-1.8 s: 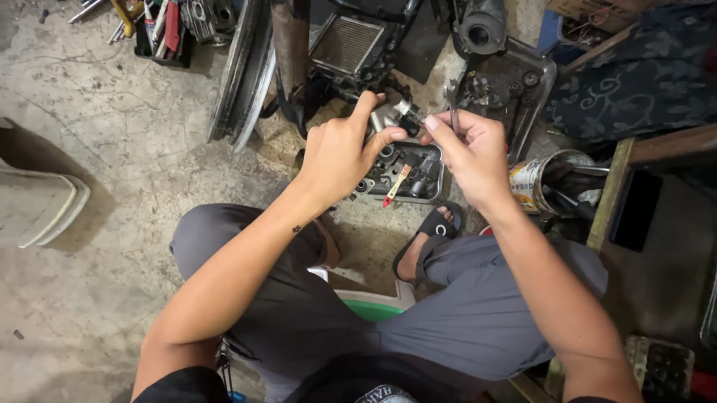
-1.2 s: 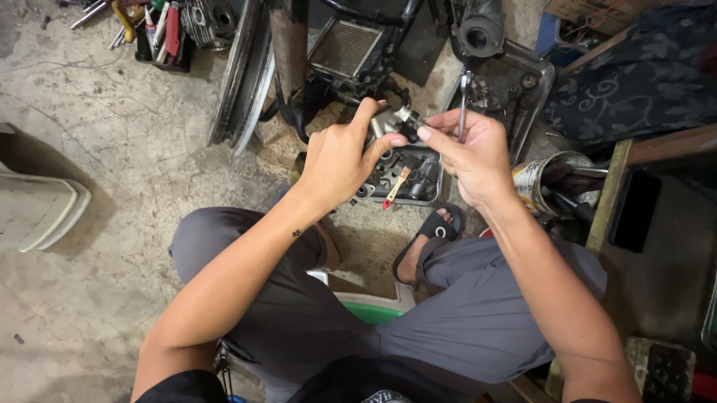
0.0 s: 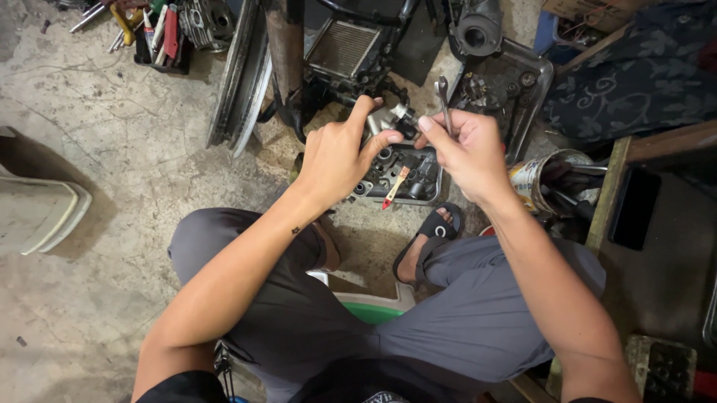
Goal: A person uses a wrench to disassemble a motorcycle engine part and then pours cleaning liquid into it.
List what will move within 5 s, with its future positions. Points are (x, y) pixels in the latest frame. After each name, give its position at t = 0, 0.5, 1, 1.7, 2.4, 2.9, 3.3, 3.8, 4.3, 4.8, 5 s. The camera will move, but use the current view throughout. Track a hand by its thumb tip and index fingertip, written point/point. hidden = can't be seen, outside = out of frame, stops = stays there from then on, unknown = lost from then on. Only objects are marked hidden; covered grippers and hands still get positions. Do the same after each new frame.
silver metal engine part (intake manifold): (388, 119) (378, 100) (372, 75) (365, 74) (357, 69) (338, 99) (338, 104) (336, 103) (336, 107) (325, 102) (327, 105)
silver combination wrench: (446, 111) (440, 78) (442, 54) (424, 61) (437, 52) (421, 143) (393, 184) (415, 141) (426, 76) (379, 91) (362, 99)
left hand: (398, 137)/(379, 109) (391, 115)/(371, 85) (384, 86)/(360, 68) (375, 87)/(353, 69) (367, 77)/(348, 67) (322, 45)/(329, 73) (325, 56)/(336, 59) (319, 55)/(337, 52) (311, 54)/(334, 75) (299, 57)/(321, 68) (307, 67)/(327, 71)
right hand: (423, 120)/(420, 130) (414, 91)/(414, 99) (403, 77)/(409, 71) (400, 68)/(399, 77) (395, 69)/(406, 57) (403, 149)/(412, 152) (383, 187)/(391, 194) (410, 147)/(400, 152) (410, 78)/(401, 61) (377, 96)/(386, 81) (361, 105)/(364, 98)

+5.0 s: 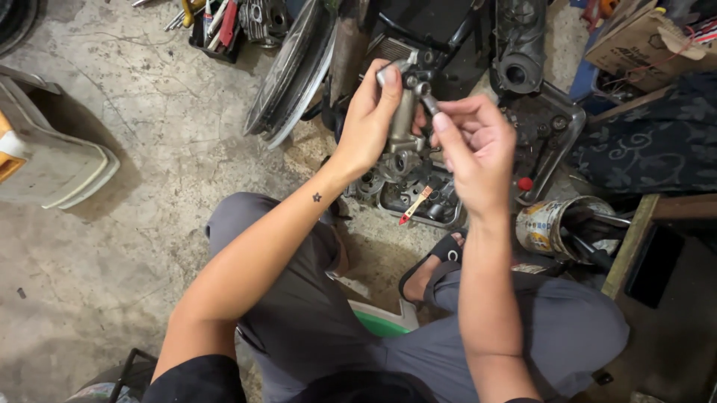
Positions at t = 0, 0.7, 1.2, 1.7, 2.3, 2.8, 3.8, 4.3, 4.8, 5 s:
silver metal engine part (intake manifold): (403, 114) (400, 110) (408, 131) (409, 138) (405, 119) (414, 134) (410, 97) stops
silver combination wrench: (437, 114) (423, 115) (434, 112) (457, 130) (427, 111) (462, 116) (457, 110) (457, 105) stops
left hand: (397, 76)/(407, 83) (390, 85)/(395, 85) (408, 88)/(421, 106) (415, 91)/(423, 111) (399, 86)/(399, 79) (427, 103)/(422, 115) (421, 99)/(404, 86) (421, 96)/(401, 80) stops
right hand: (435, 120)/(439, 114) (426, 121)/(422, 116) (436, 118)/(433, 117) (453, 125)/(453, 131) (426, 117)/(418, 125) (466, 114)/(465, 115) (431, 109)/(431, 117) (431, 106)/(426, 114) (435, 106)/(427, 120) (431, 108)/(429, 111)

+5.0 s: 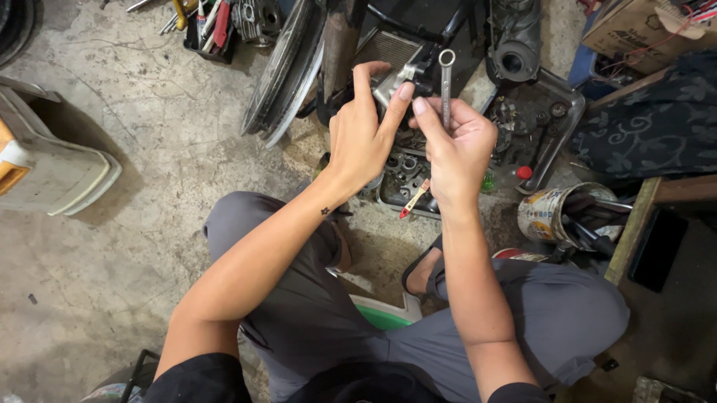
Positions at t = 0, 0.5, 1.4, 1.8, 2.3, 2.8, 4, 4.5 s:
silver metal engine part (intake manifold): (397, 86) (393, 88) (369, 96) (373, 95) (387, 96) (402, 90) (401, 93) (389, 91)
silver combination wrench: (446, 94) (446, 94) (438, 86) (440, 85) (455, 84) (446, 88) (448, 89) outside
left hand: (407, 87)/(386, 73) (405, 89)/(385, 74) (370, 115)/(356, 74) (378, 113)/(357, 72) (396, 115)/(371, 68) (415, 102)/(388, 70) (419, 97)/(390, 70) (396, 89)/(388, 78)
right hand: (419, 100)/(417, 103) (419, 101)/(417, 102) (407, 92)/(407, 98) (413, 92)/(414, 96) (428, 93)/(431, 104) (430, 107)/(426, 118) (429, 104)/(428, 111) outside

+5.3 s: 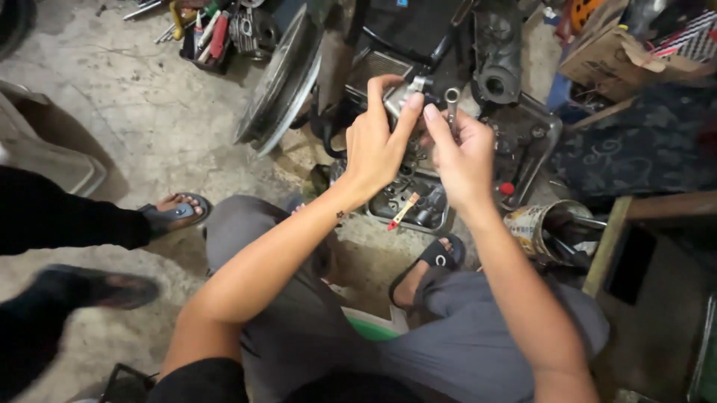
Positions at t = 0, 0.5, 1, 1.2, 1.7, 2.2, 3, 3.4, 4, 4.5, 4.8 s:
silver metal engine part (intake manifold): (404, 98) (414, 110) (424, 117) (424, 119) (423, 120) (422, 119) (419, 120) stops
silver combination wrench: (453, 116) (468, 126) (478, 136) (476, 138) (473, 140) (476, 140) (475, 142) (473, 143) stops
left hand: (417, 99)/(401, 85) (428, 118)/(406, 89) (436, 126)/(416, 95) (435, 129)/(414, 97) stops
right hand: (432, 111)/(429, 126) (439, 121)/(434, 134) (444, 134)/(439, 140) (441, 137)/(438, 144) (443, 135)/(435, 148) (442, 138)/(437, 146) (442, 136)/(439, 147) (440, 136)/(437, 146) (437, 139)/(436, 144) (439, 135)/(436, 147) (440, 134)/(436, 146)

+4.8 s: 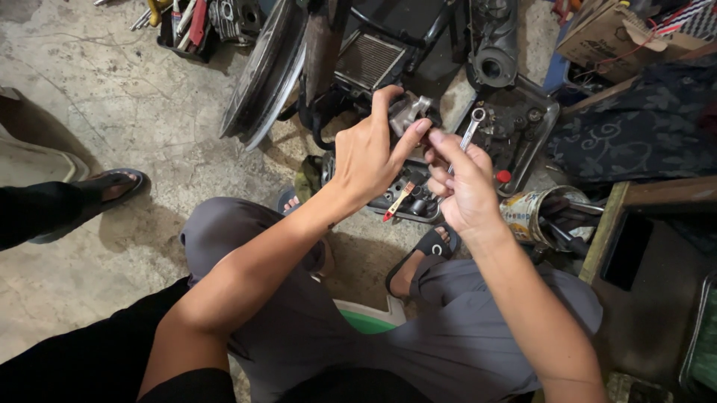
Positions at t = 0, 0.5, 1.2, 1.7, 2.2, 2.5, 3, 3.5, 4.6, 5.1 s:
silver metal engine part (intake manifold): (408, 113) (411, 115) (410, 115) (411, 115) (412, 114) (410, 112) (409, 113) (409, 116) (383, 99) (389, 105)
silver combination wrench: (465, 141) (471, 138) (468, 141) (470, 140) (466, 140) (468, 136) (465, 139) (466, 138) (446, 108) (457, 118)
left hand: (426, 125)/(401, 93) (427, 127)/(403, 94) (426, 127)/(402, 94) (429, 127)/(405, 94) (429, 126)/(404, 95) (428, 126)/(404, 94) (427, 126)/(403, 95) (427, 127)/(401, 96) (394, 111)/(366, 69) (400, 118)/(372, 76)
right hand: (434, 129)/(430, 142) (433, 131)/(431, 141) (434, 130)/(431, 141) (432, 132)/(431, 138) (435, 129)/(428, 138) (436, 130)/(432, 138) (433, 127)/(423, 135) (436, 126)/(424, 138) (414, 100)/(407, 112) (418, 117)/(418, 120)

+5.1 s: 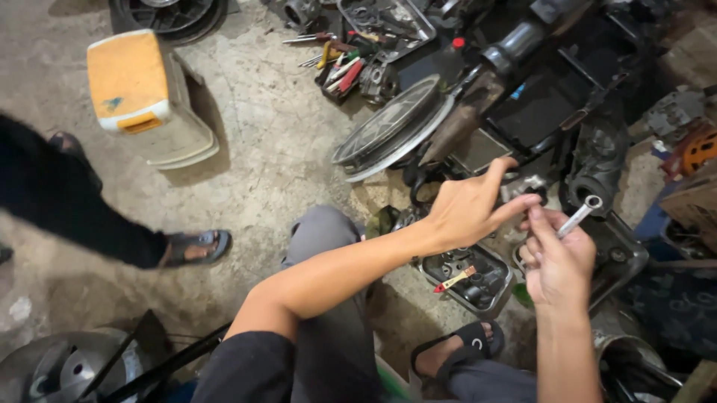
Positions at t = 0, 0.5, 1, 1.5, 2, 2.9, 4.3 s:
right hand: (534, 209)/(531, 212) (540, 208)/(537, 217) (536, 208)/(524, 212) (535, 208)/(528, 214) (542, 204)/(522, 214) (535, 207)/(516, 209) (529, 209)/(526, 212)

